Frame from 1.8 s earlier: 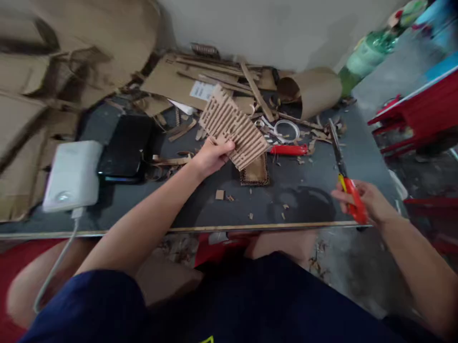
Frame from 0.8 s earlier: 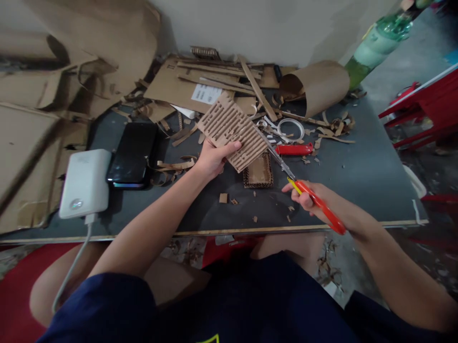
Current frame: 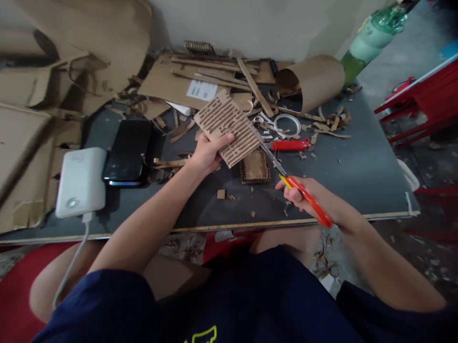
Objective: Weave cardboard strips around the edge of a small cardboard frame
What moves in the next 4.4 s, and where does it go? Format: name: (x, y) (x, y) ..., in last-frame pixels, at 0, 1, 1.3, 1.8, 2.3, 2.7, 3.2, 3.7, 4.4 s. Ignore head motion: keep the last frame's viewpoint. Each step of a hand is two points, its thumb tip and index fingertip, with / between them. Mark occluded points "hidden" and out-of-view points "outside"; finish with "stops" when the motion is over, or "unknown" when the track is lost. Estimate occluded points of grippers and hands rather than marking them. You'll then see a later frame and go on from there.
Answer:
corrugated cardboard piece: (227, 129) (223, 126) (229, 130) (232, 131) (234, 133) (236, 135) (235, 135) (231, 133) (229, 131)
left hand: (233, 137)/(227, 129) (228, 129)/(223, 125) (234, 133)/(229, 129) (237, 135)/(233, 131) (243, 146)/(239, 127) (242, 150)/(240, 132) (241, 146)/(238, 125) (240, 144)/(235, 132) (238, 141)/(233, 125)
right hand: (278, 190)/(284, 200) (282, 184)/(287, 201) (281, 187)/(283, 198) (285, 190)/(293, 201) (289, 198)/(283, 192) (288, 202)/(287, 198) (293, 194)/(286, 191) (287, 195)/(283, 194) (284, 195)/(281, 194)

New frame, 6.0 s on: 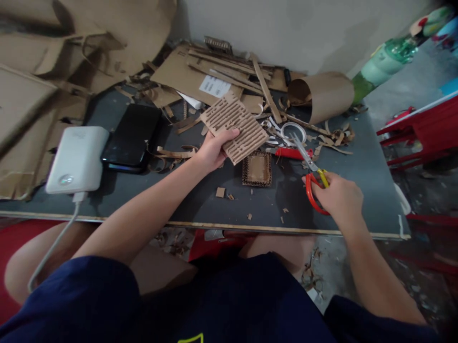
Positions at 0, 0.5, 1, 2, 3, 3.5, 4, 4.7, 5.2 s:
corrugated cardboard piece: (234, 128) (236, 129) (234, 131) (236, 131) (235, 133) (237, 133) (239, 137) (239, 133) (244, 139)
red and yellow scissors: (316, 171) (314, 172) (300, 183) (292, 181) hidden hidden (293, 181) stops
left hand: (237, 134)/(234, 123) (243, 136)/(236, 131) (244, 136)/(237, 130) (246, 139)/(242, 131) (244, 142)/(242, 132) (248, 144)/(243, 141) (248, 146)/(245, 140) (248, 149)/(247, 135) (252, 155)/(250, 145)
right hand: (304, 179)/(317, 185) (310, 178)/(306, 184) (304, 192)/(297, 201) (296, 189)/(287, 195) unknown

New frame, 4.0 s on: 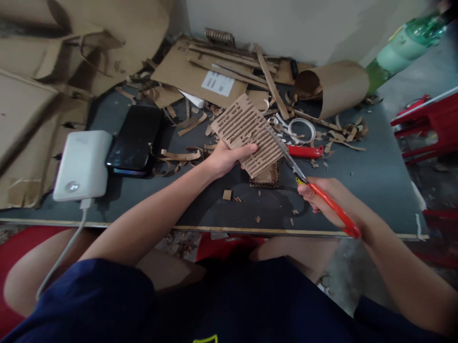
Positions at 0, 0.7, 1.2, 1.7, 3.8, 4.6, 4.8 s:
corrugated cardboard piece: (247, 135) (247, 132) (252, 138) (257, 148) (268, 175) stops
left hand: (258, 146)/(253, 138) (258, 149)/(255, 132) (262, 155)/(259, 144) (252, 136)/(247, 137) (260, 162)/(255, 166) stops
right hand: (294, 188)/(313, 202) (285, 186)/(308, 199) (287, 180)/(307, 197) (289, 189)/(305, 193) unknown

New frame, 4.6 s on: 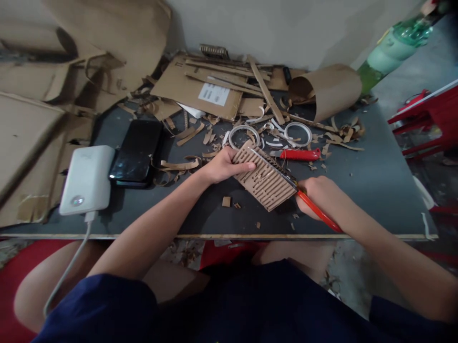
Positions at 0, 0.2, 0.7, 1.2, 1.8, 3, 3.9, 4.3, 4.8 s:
corrugated cardboard piece: (263, 177) (265, 179) (265, 184) (269, 190) (260, 176) (206, 139) stops
red and yellow scissors: (297, 190) (299, 190) (297, 191) (294, 187) (288, 181) (342, 167) (335, 162) stops
narrow corrugated cardboard strip: hidden hidden hidden hidden hidden (234, 115) (233, 117) (239, 117) (242, 121)
left hand: (256, 168)/(252, 170) (256, 170)/(253, 172) (255, 172)/(252, 173) (258, 176)/(256, 177) (252, 162)/(251, 163) (221, 126)/(224, 121) (255, 142)/(244, 133) (258, 144)/(249, 134) (259, 148)/(248, 138)
right hand: (301, 195)/(304, 203) (296, 198)/(300, 200) (294, 197)/(300, 200) (299, 192)/(296, 194) (283, 187)/(290, 189) (338, 169)/(347, 175) (256, 150)/(253, 149) (259, 154)/(253, 153) (258, 156)/(253, 158)

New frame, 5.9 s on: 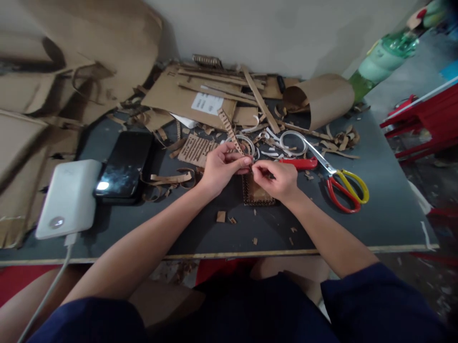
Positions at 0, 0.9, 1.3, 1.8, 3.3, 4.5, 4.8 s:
narrow corrugated cardboard strip: (232, 135) (231, 128) (236, 130) (235, 131) (249, 144) (238, 158) (248, 145)
left hand: (255, 159)/(239, 149) (256, 159)/(242, 147) (256, 161)/(247, 146) (256, 161)/(246, 145) (261, 170)/(256, 157) (243, 168)/(237, 162) (249, 166)/(246, 151)
right hand: (254, 166)/(252, 169) (256, 167)/(252, 168) (255, 167)/(252, 168) (256, 167)/(253, 169) (259, 172)/(256, 172) (265, 154)/(262, 155) (267, 150)/(264, 160)

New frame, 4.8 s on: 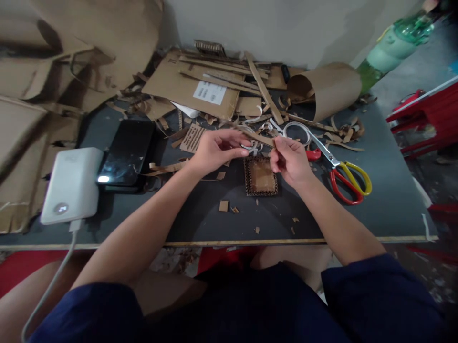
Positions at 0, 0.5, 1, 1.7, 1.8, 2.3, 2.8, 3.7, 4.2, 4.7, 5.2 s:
narrow corrugated cardboard strip: (252, 134) (240, 137) (236, 132) (235, 132) (234, 130) (234, 131) (235, 132) (236, 134) (240, 130) (233, 133) (235, 132)
left hand: (253, 155)/(250, 141) (259, 149)/(255, 152) (256, 146)/(251, 150) (258, 143)/(250, 148) (260, 145)/(250, 148) (259, 146)/(249, 149) (261, 147)/(249, 151) (260, 150)/(252, 152) (262, 150)/(254, 150) (264, 152)/(255, 149) (265, 158)/(254, 153)
right hand: (272, 139)/(268, 150) (256, 159)/(257, 147) (259, 158)/(255, 149) (263, 155)/(257, 154) (263, 156)/(257, 155) (264, 156)/(257, 155) (265, 157)/(260, 159) (265, 159)/(260, 163) (265, 158)/(261, 162) (263, 156)/(258, 158) (263, 158)/(261, 161)

